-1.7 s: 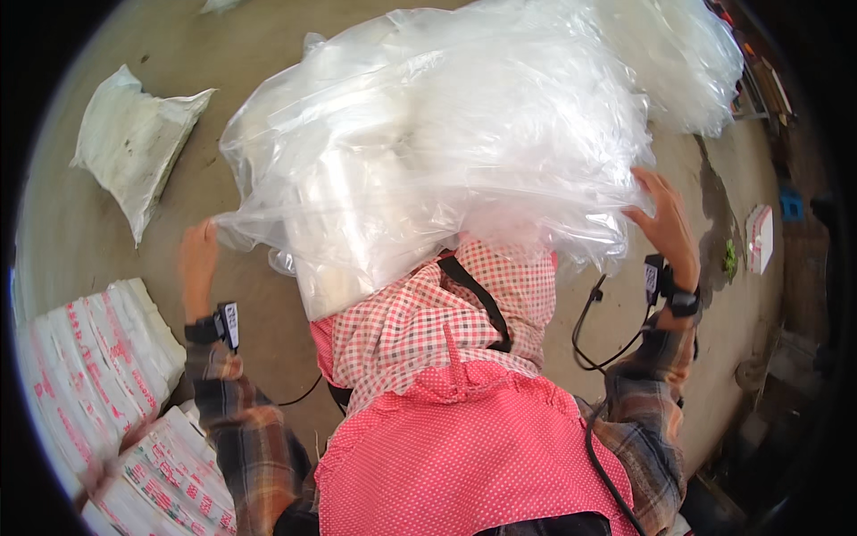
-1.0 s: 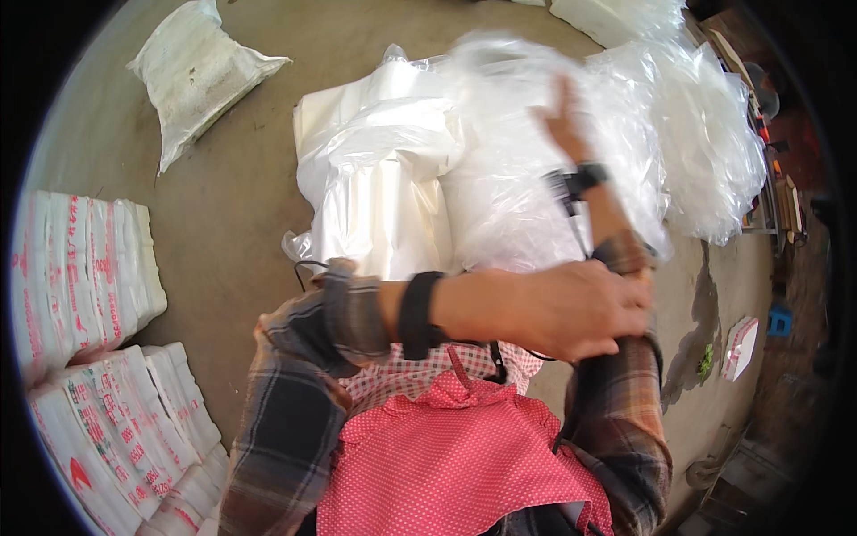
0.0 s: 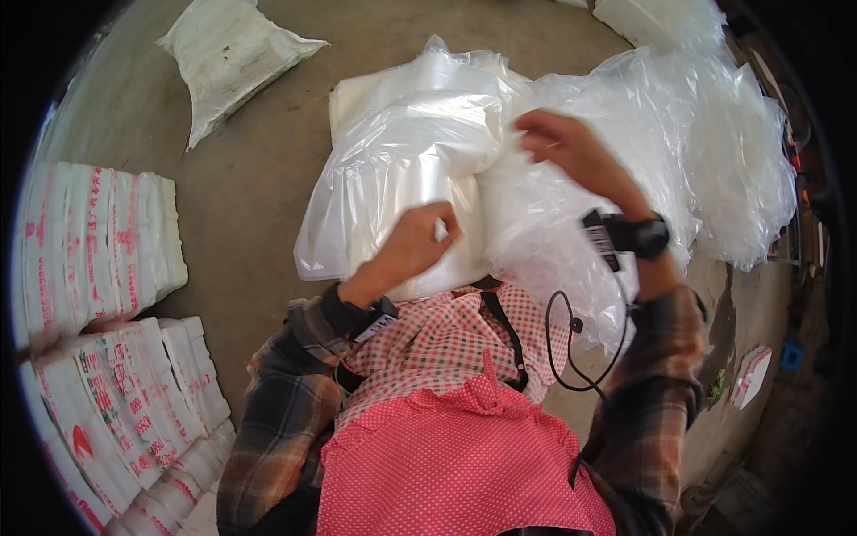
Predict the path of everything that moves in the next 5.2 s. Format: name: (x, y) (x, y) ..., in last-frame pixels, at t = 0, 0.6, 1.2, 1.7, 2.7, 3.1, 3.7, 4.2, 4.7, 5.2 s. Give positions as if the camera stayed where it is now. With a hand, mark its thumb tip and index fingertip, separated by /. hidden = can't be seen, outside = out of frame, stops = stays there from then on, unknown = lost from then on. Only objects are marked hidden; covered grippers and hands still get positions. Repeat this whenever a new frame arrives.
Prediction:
clear plastic bag: (388, 188) (399, 183) (420, 211) (424, 214) (427, 228) (472, 204) (436, 210) (444, 201) (460, 184) (494, 203)
left hand: (453, 234)/(446, 229) (356, 194)/(348, 196) outside/(560, 517) (353, 221)/(389, 237) (378, 202)/(357, 220) (313, 190)/(308, 195) (463, 300)/(477, 246) (411, 191)/(396, 168) (405, 158)/(401, 152) (354, 118)/(348, 109)
right hand: (533, 144)/(524, 130) (419, 201)/(430, 203) (450, 212)/(449, 234) (462, 211)/(457, 231) (478, 194)/(474, 197) (699, 273)/(697, 243) (611, 408)/(584, 332) (467, 113)/(461, 89) (497, 57)/(494, 50) (635, 158)/(632, 157)

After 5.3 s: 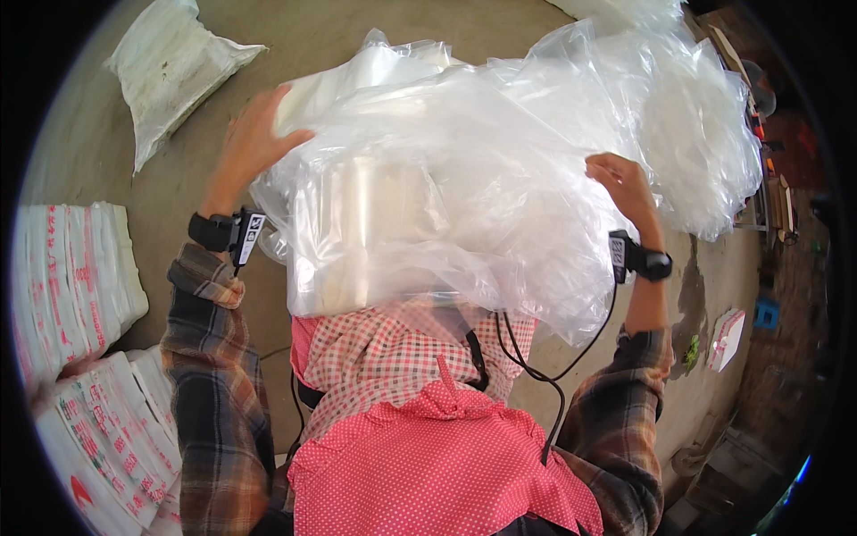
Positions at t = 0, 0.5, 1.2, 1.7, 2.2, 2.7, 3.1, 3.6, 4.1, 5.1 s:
clear plastic bag: (435, 201) (461, 199) (468, 188) (456, 168) (450, 190) (447, 171) (443, 180) (445, 176) (439, 175) (465, 102)
left hand: (303, 130)/(286, 85) (430, 102)/(414, 104) (352, 126)/(368, 127) (240, 87)/(260, 96) (409, 298)/(444, 262) (439, 321)/(465, 249) (408, 233)/(424, 221) (300, 184)/(306, 190) (375, 113)/(384, 144) (583, 112)/(596, 102)
right hand: (591, 167)/(588, 164) (618, 253)/(617, 231) (621, 99)/(600, 97) (643, 146)/(632, 154) (615, 246)/(625, 211) (551, 236)/(552, 224) (535, 279)/(527, 179) (612, 175)/(607, 171) (563, 194)/(609, 119) (446, 305)/(424, 254)

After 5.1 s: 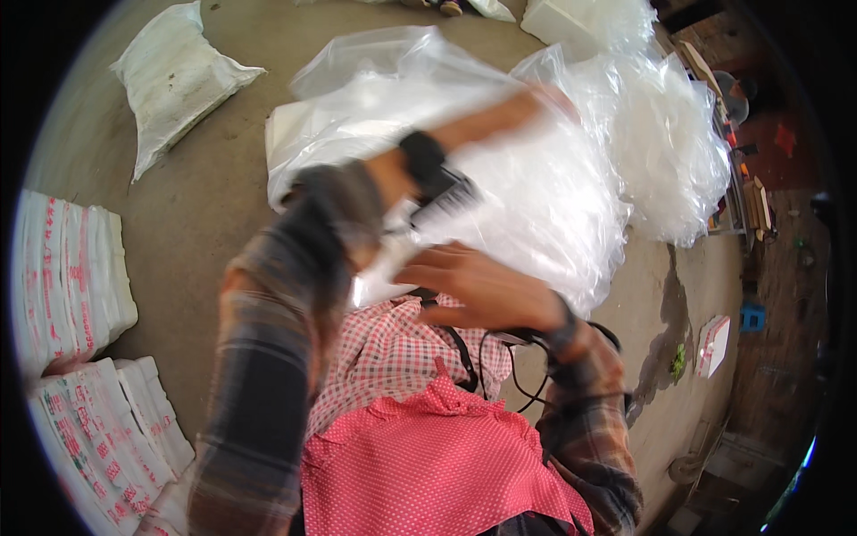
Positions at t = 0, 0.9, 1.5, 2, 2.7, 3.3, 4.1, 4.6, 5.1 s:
clear plastic bag: (449, 127) (515, 196) hidden hidden hidden hidden hidden hidden hidden
clear plastic bag: hidden (350, 169) (374, 199) (396, 206) (416, 225) (427, 222) (444, 217) (458, 216) (456, 231)
left hand: (551, 122)/(563, 114) (298, 183)/(293, 185) (415, 290)/(418, 272) (408, 220)/(401, 236) (330, 182)/(319, 203) (446, 189)/(445, 218) (275, 167)/(277, 175) (451, 228)/(458, 189) (390, 279)/(386, 270)
right hand: (436, 301)/(415, 253) (631, 219)/(634, 215) (430, 208)/(428, 218) (439, 207)/(435, 215) (514, 169)/(505, 176) (468, 222)/(467, 224) (637, 240)/(634, 240) (551, 245)/(562, 224) (579, 243)/(578, 235)

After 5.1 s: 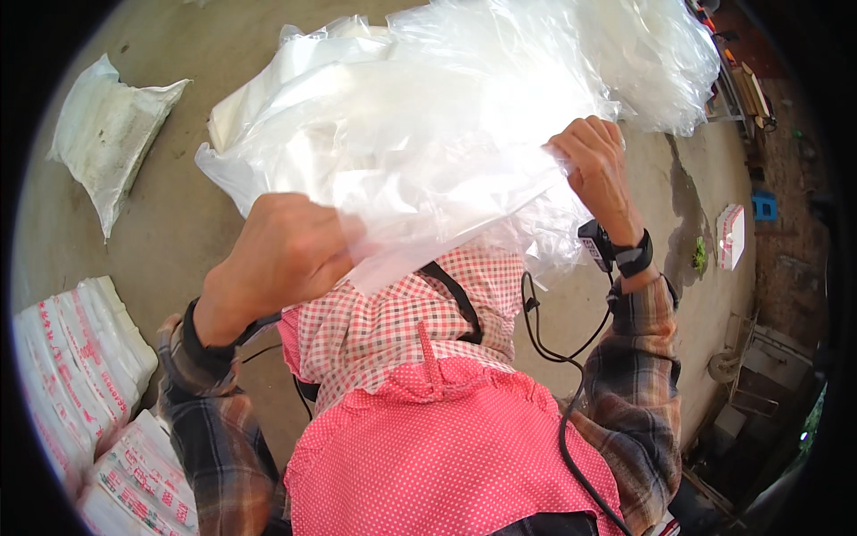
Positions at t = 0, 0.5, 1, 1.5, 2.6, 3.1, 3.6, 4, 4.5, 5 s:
clear plastic bag: (408, 174) (403, 183) (382, 162) (405, 147) (416, 150) (406, 143) (399, 146) (402, 152) (386, 133) (328, 151)
left hand: (348, 252)/(340, 244) (230, 238)/(224, 212) (324, 104)/(317, 108) (270, 62)/(269, 75) (290, 80)/(272, 71) (357, 102)/(378, 101) (325, 116)/(350, 114) (233, 87)/(257, 82) (150, 126)/(169, 120) (203, 167)/(211, 173)
right hand: (563, 151)/(560, 142) (601, 191)/(602, 162) (457, 97)/(453, 81) (523, 64)/(543, 63) (597, 124)/(595, 128) (566, 104)/(570, 73) (512, 72)/(497, 81) (516, 140)/(521, 95) (628, 165)/(625, 174) (520, 180)/(503, 163)

